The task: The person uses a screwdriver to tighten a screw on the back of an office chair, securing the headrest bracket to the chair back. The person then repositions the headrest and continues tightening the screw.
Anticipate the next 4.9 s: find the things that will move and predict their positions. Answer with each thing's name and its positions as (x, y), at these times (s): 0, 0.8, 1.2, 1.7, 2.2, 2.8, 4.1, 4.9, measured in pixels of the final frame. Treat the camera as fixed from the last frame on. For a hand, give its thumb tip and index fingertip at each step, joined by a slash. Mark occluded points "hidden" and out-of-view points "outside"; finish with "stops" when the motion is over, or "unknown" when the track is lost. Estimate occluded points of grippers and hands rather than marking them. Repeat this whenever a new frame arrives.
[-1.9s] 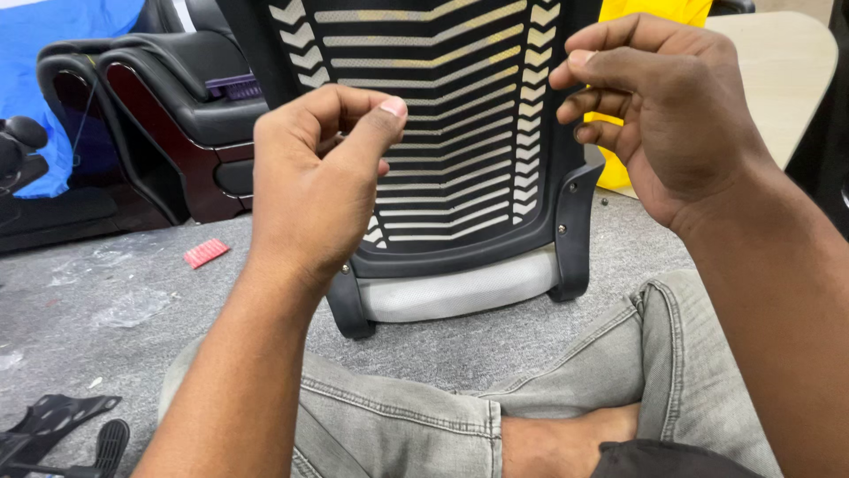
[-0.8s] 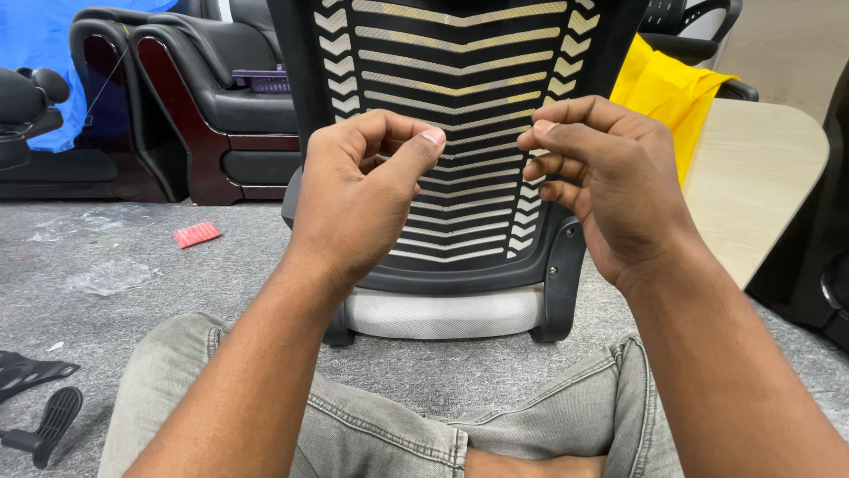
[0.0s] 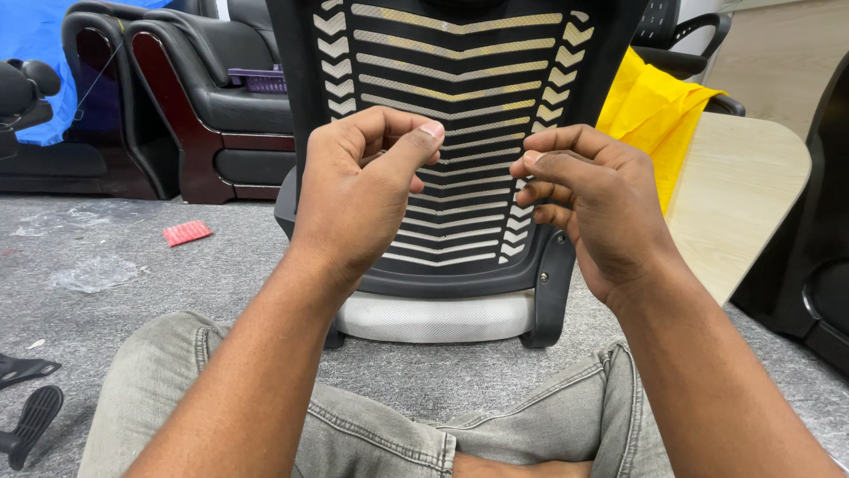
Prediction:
black-handled screwdriver: hidden outside outside outside outside outside (813, 367) (797, 299)
left hand: (433, 125)/(444, 139) (513, 273)/(513, 285) (631, 303)/(622, 315) (751, 339)/(749, 347) (796, 386)/(785, 384) (786, 386)/(783, 390) (761, 371)/(772, 382) (714, 289)/(720, 305)
right hand: (534, 154)/(527, 147) (601, 272)/(596, 266) (730, 327)/(723, 324) outside outside outside (832, 392)/(782, 381) (784, 300)/(757, 309)

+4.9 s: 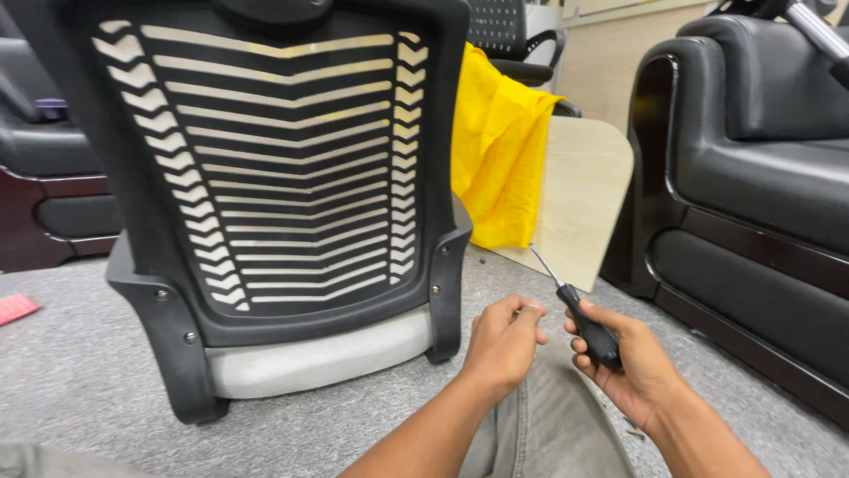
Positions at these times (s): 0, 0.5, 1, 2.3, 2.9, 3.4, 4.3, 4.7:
black-handled screwdriver: (577, 308) (540, 282) (523, 278) (456, 229) (480, 121) (458, 60) (441, 57) (439, 8)
left hand: (536, 305)/(546, 315) (511, 291)/(514, 305) (481, 272)/(483, 279) (412, 222)/(416, 228) (359, 121)/(295, 85) (391, 106)/(324, 50) (393, 107)/(318, 54) (393, 106)/(319, 54)
right hand: (585, 305)/(572, 314) (554, 283)/(534, 301) (541, 276)/(517, 300) (475, 255)/(457, 257) (486, 164)/(500, 149) (453, 92)/(471, 80) (443, 93)/(462, 72) (426, 39)/(458, 6)

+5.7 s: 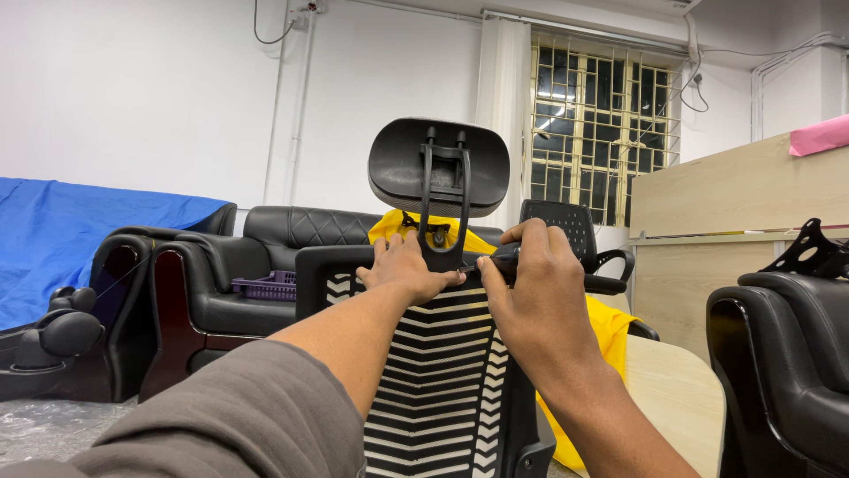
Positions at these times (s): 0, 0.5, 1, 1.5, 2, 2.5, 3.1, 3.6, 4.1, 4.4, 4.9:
black-handled screwdriver: (496, 263) (495, 261) (490, 270) (494, 270) (484, 272) (483, 277) (487, 269) (485, 269) (473, 273) (478, 279) (486, 287)
right hand: (485, 260)/(508, 241) (484, 257)/(506, 240) (479, 276)/(498, 256) (484, 280)/(499, 259) (470, 278)/(481, 257) (472, 285)/(490, 259) (470, 272)/(493, 237) (466, 273)/(487, 237) (464, 283)/(467, 236) (469, 288)/(484, 237) (474, 303)/(483, 257)

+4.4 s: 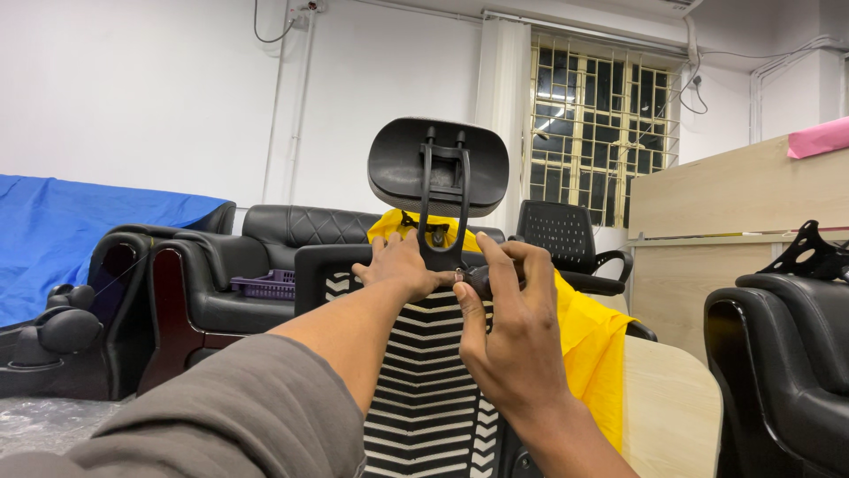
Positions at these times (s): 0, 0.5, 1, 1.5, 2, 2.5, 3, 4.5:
black-handled screwdriver: (476, 279) (484, 287) (484, 285) (489, 288) (492, 271) (489, 279) (482, 287) (483, 293)
right hand: (467, 288)/(482, 238) (473, 303)/(481, 257) (472, 298)/(481, 251) (479, 298)/(498, 260) (489, 283)/(497, 248) (476, 283)/(488, 267) (467, 297)/(464, 273) (479, 311)/(466, 279)

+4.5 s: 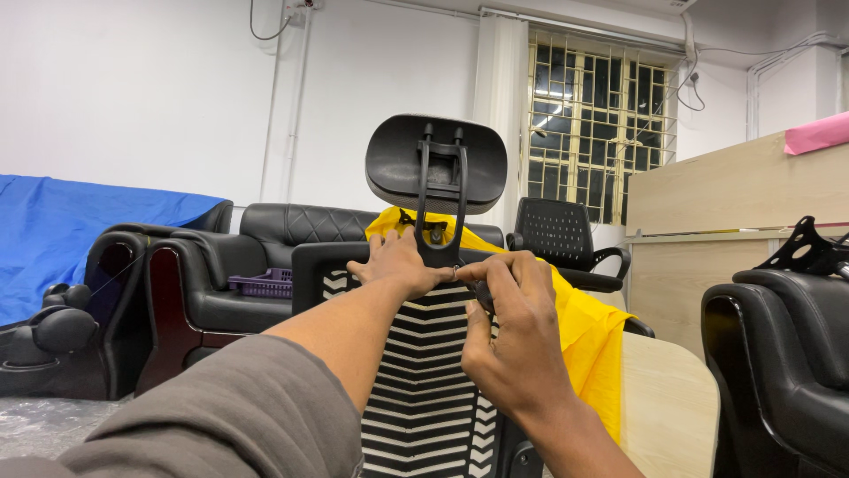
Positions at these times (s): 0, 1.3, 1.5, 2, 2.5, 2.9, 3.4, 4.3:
right hand: (477, 308)/(464, 276) (490, 315)/(474, 283) (471, 310)/(472, 289) (483, 320)/(472, 295) (490, 314)/(486, 286) (491, 318)/(486, 296) (503, 311)/(499, 290) (486, 316)/(484, 288)

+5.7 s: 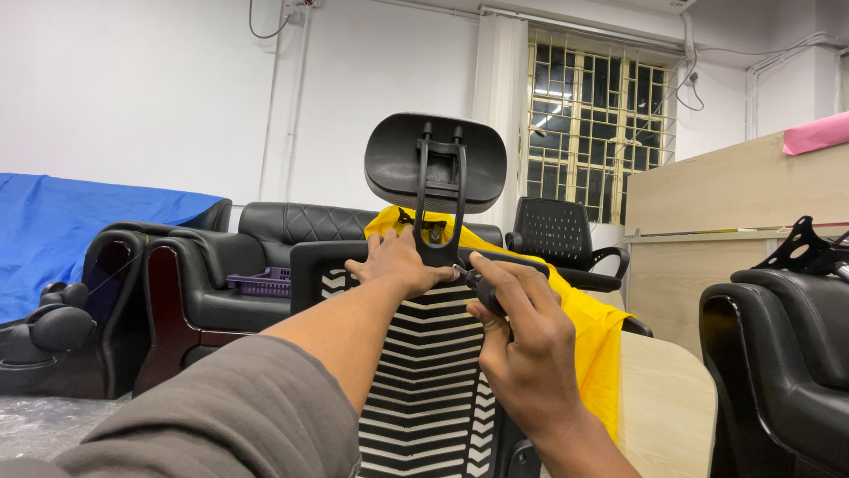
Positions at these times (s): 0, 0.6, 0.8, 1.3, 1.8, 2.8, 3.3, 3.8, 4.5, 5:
black-handled screwdriver: (483, 288) (479, 310) (476, 310) (484, 300) (482, 301) (483, 292) (474, 291) (476, 295) (481, 287) (485, 287)
right hand: (481, 305)/(474, 256) (460, 335)/(480, 285) (475, 338)/(472, 310) (463, 310)/(479, 286) (475, 320)/(474, 280) (475, 316)/(487, 266) (472, 318)/(466, 258) (459, 319)/(460, 263) (463, 306)/(493, 248) (470, 304)/(498, 253)

